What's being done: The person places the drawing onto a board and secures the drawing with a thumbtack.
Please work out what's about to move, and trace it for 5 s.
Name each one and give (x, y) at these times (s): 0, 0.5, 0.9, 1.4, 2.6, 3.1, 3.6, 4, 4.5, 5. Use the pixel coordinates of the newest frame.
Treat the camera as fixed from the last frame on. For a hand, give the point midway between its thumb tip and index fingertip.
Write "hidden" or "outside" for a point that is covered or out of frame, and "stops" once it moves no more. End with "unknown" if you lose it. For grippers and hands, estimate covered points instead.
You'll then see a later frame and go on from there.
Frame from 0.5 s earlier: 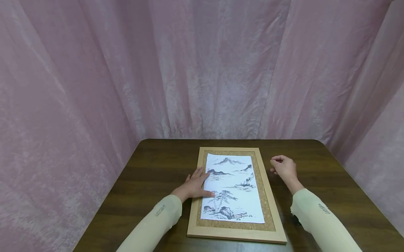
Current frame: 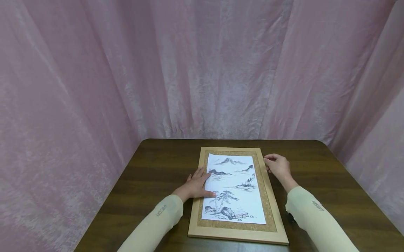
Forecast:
small metal thumbtack: (264, 158) (257, 155) (253, 155) (245, 157) (239, 156) (238, 156) (236, 157) hidden hidden hidden
right hand: (262, 158) (255, 156) (250, 155) (243, 157) (237, 155) (235, 156) stops

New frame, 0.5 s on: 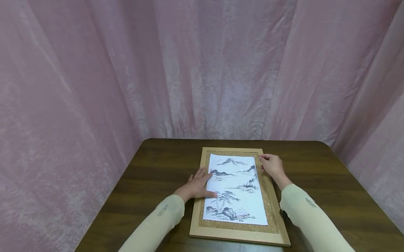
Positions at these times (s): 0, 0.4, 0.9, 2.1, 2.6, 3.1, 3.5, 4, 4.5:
small metal thumbtack: (259, 156) (255, 156) (247, 157) (241, 157) (239, 157) (237, 157) hidden hidden hidden
right hand: (257, 156) (252, 156) (245, 157) (239, 156) (237, 157) stops

